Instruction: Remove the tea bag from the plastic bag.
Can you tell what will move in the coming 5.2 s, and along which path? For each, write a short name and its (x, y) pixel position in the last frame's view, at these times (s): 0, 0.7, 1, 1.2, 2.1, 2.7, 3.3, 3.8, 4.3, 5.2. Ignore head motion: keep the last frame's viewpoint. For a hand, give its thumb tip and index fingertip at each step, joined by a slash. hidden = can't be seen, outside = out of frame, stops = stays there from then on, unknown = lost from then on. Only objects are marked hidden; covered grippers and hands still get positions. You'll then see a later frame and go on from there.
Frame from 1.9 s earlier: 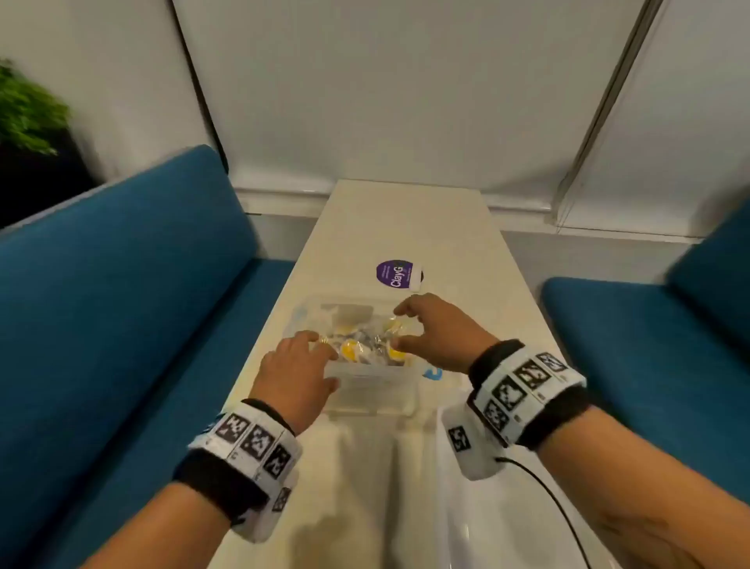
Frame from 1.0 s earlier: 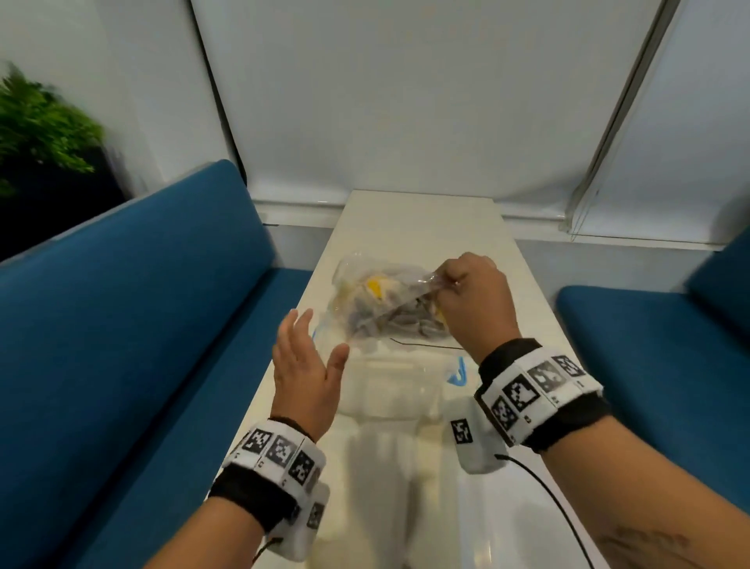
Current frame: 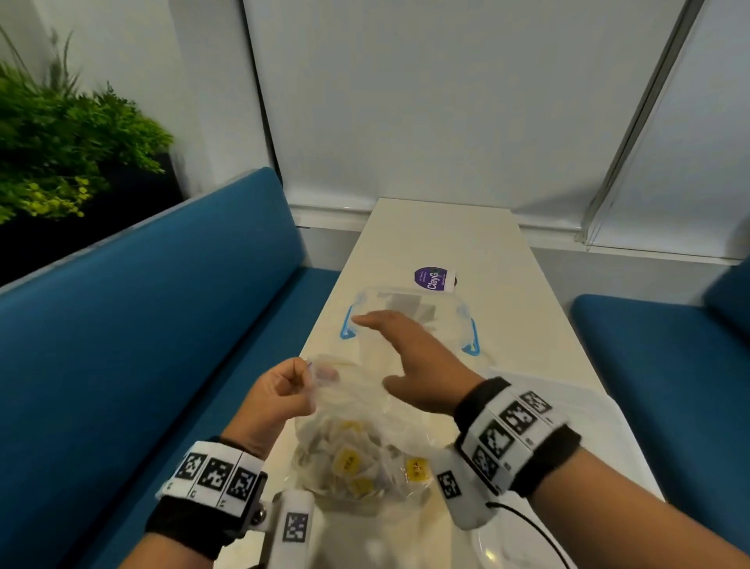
clear plastic bag of tea bags: (355, 446) (335, 466) (349, 472) (355, 464) (350, 457) (346, 475) (335, 491) (339, 484) (342, 478) (340, 471)
left hand: (320, 413)/(311, 391) (270, 411)/(260, 428) (263, 441)/(260, 412) (274, 471)/(290, 470) (303, 460)/(306, 478) (299, 490)/(303, 452) (273, 427)/(286, 432) (291, 436)/(289, 465) (291, 481)/(276, 507) (289, 457)/(267, 431)
right hand: (386, 372)/(351, 318) (408, 439)/(405, 392) (437, 420)/(446, 426) (430, 387)/(421, 394) (411, 410)/(393, 401) (429, 420)/(406, 424) (392, 454)/(395, 474) (420, 414)/(415, 438) (418, 470)/(424, 491) (406, 445)/(403, 460)

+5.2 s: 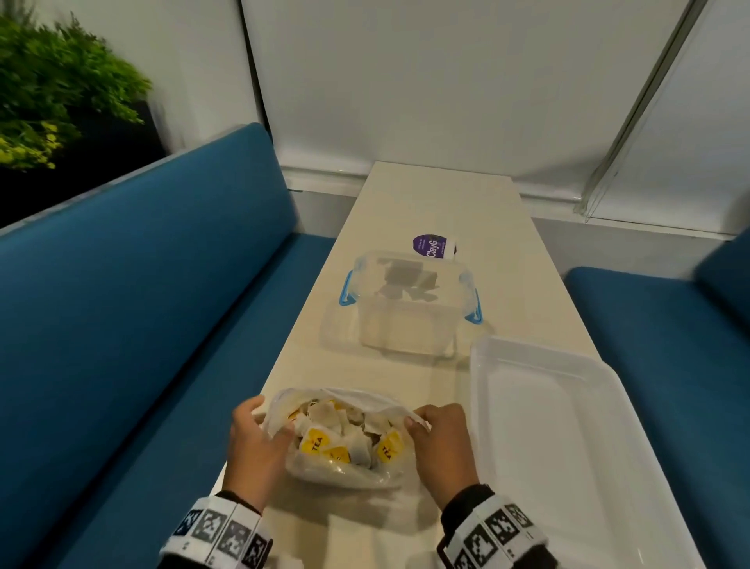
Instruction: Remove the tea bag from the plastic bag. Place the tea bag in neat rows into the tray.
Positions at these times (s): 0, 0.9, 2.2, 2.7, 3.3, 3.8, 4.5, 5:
clear plastic bag of tea bags: (345, 438) (348, 437) (374, 439) (408, 418) stops
handful of tea bags: hidden hidden (370, 405) (458, 358) (496, 369) (528, 400) (552, 424) (509, 426)
tea bag with yellow tag: hidden hidden hidden hidden hidden hidden (555, 378) (573, 342)
left hand: (289, 422)/(266, 398) (323, 448)/(328, 390) (346, 457)/(336, 385) (383, 334)/(400, 340) (532, 367)/(491, 334) (550, 386)/(535, 369) (556, 399)/(560, 390) (521, 424)/(515, 405)
right hand: (409, 412)/(405, 426) (386, 471)/(385, 390) (380, 403)/(368, 383) (445, 361)/(455, 331) (488, 368)/(483, 352) (540, 364)/(540, 353) (538, 369)/(545, 367) (555, 336)/(560, 337)

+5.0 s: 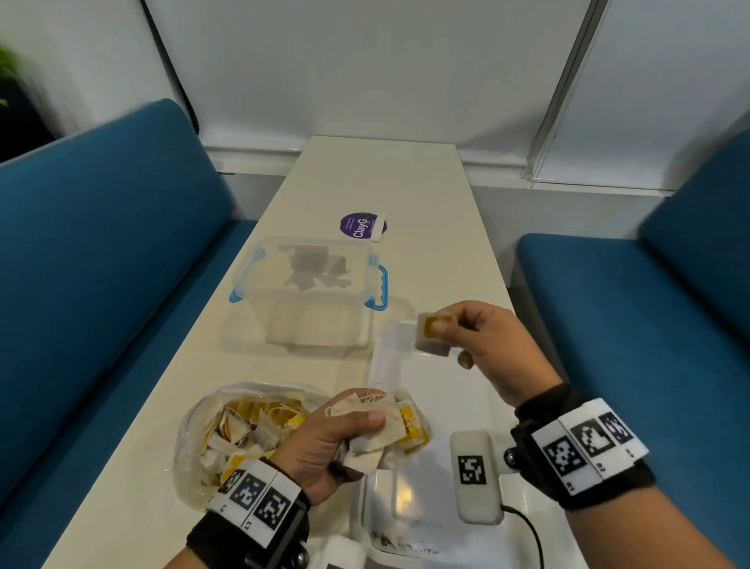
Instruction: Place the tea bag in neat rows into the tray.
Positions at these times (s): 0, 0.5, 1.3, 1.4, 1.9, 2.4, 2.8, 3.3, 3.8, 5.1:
handful of tea bags: (377, 429) (377, 442) (371, 446) (367, 432) (359, 411) (341, 428) (323, 442) (358, 441) (362, 445) (326, 427)
tea bag with yellow tag: (434, 333) (403, 344) (394, 342) stops
tea bag with yellow tag: hidden hidden hidden hidden (397, 400) (401, 380) (427, 350) (393, 359) stops
tea bag with yellow tag: hidden hidden hidden hidden hidden (394, 458) (394, 458) hidden hidden (406, 343)
left hand: (387, 427)/(390, 403) (398, 450)/(394, 423) (386, 450)/(389, 425) (379, 432)/(384, 410) (376, 391)/(379, 372) (363, 423)/(363, 387) (346, 438)/(350, 399) (376, 432)/(378, 407) (380, 441)/(383, 418) (348, 409)/(345, 390)
right hand: (432, 324)/(433, 325) (405, 349)/(399, 346) (413, 348)/(412, 340) (411, 339)/(417, 330) (387, 412)/(403, 400) (403, 360)/(409, 365) (430, 335)/(434, 337) (397, 361)/(402, 360) (403, 353)/(416, 342) (394, 342)/(388, 343)

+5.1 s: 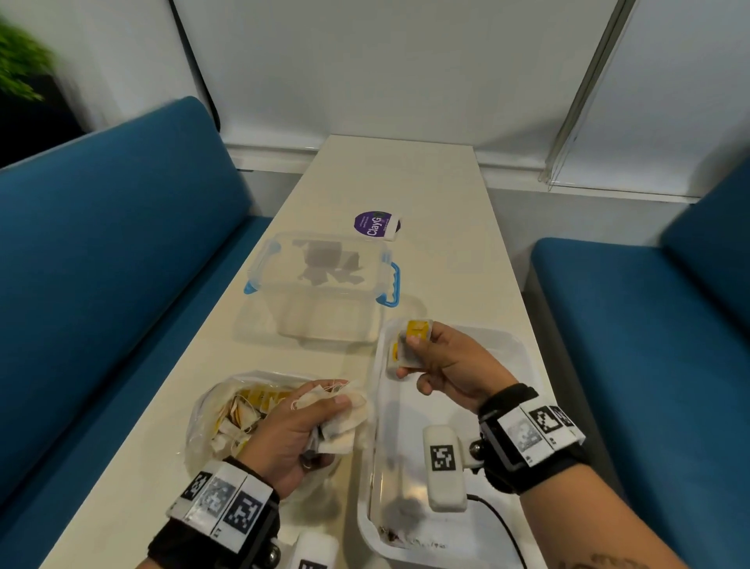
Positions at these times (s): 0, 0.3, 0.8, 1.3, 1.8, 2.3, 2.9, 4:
tea bag with yellow tag: (416, 338) (410, 337) (416, 356) (419, 364) (399, 370) stops
tea bag with yellow tag: hidden hidden hidden hidden hidden hidden (379, 406) (424, 353)
left hand: (356, 400)/(353, 383) (348, 404)/(354, 385) (357, 403)/(352, 385) (360, 403)/(358, 384) (354, 401)/(359, 385) (367, 405)/(363, 385) (363, 428)/(368, 378) (346, 396)/(345, 371)
right hand: (404, 337)/(398, 337) (414, 326)/(400, 328) (421, 344)/(423, 347) (424, 345)/(428, 351) (404, 370)/(407, 363) (411, 346)/(414, 345) (391, 400)/(382, 382) (429, 339)/(428, 340)

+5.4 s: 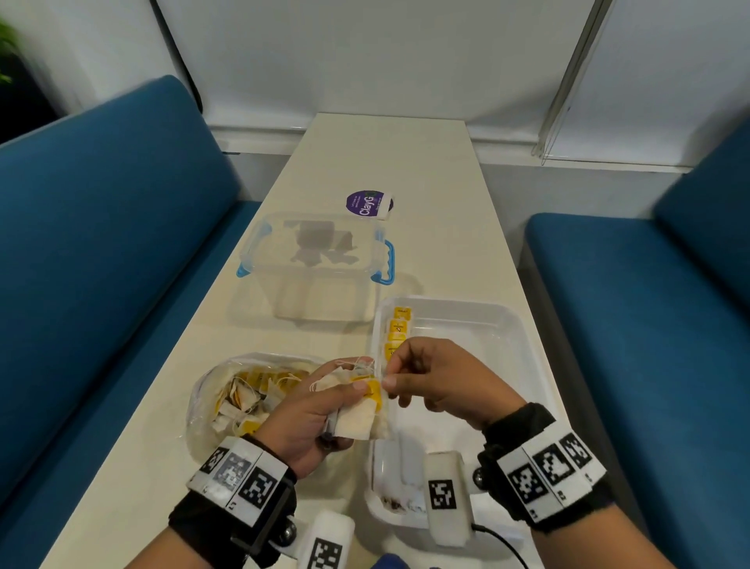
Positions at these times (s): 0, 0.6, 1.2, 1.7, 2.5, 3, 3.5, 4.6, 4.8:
handful of tea bags: (349, 404) (340, 390) (341, 382) (332, 378) (332, 385) (348, 387) (353, 403) (351, 415) (366, 425)
tea bag with yellow tag: (373, 392) (384, 360) (376, 360) (394, 332) (392, 364) stops
tea bag with yellow tag: hidden (357, 371) (350, 364) (344, 360) (345, 367) (362, 367) (374, 367) (401, 360) (391, 362)
left hand: (371, 385)/(376, 362) (350, 364)/(351, 349) (367, 381)/(354, 346) (350, 366)/(340, 339) (346, 366)/(341, 346) (356, 362)/(362, 345) (362, 373)/(369, 350) (378, 381)/(375, 369) (397, 393)/(391, 383)
right hand: (376, 378)/(388, 377) (394, 353)/(403, 356) (380, 354)/(384, 347) (411, 325)/(412, 326) (400, 358)/(401, 361) (375, 342)/(392, 344) (378, 359)/(388, 363) (406, 343)/(414, 345) (394, 347)/(405, 349)

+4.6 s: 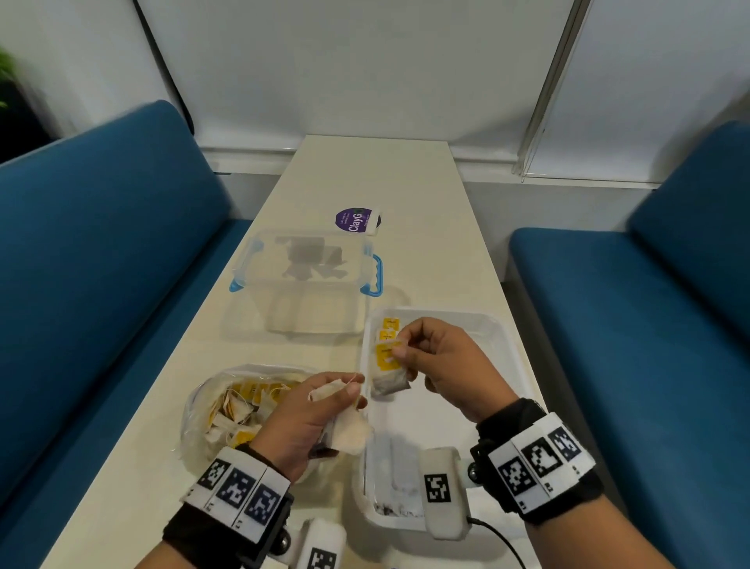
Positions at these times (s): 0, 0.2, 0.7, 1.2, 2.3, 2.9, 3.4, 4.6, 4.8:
handful of tea bags: (342, 420) (357, 428) (353, 422) (350, 427) (350, 429) (343, 419) (354, 428) (359, 449) (362, 451)
tea bag with yellow tag: (389, 365) (379, 368) (379, 368) (400, 350) hidden hidden hidden (379, 383) (379, 383)
tea bag with yellow tag: hidden hidden hidden hidden (368, 392) (385, 382) (381, 378) (394, 392) (381, 398)
left hand: (367, 386)/(364, 375) (386, 396)/(380, 388) (371, 394)/(372, 400) (363, 399)/(373, 396) (372, 415)/(382, 375) (358, 402)/(369, 374) (378, 396)/(373, 404) (379, 420)/(382, 428) (380, 422)/(381, 429)
right hand: (394, 350)/(400, 350) (383, 353)/(393, 355) (376, 398)/(389, 361) (408, 364)/(419, 343) (383, 382)/(385, 370) (392, 367)/(394, 351) (389, 364)/(390, 348) (407, 407)/(405, 393) (389, 411)/(389, 406)

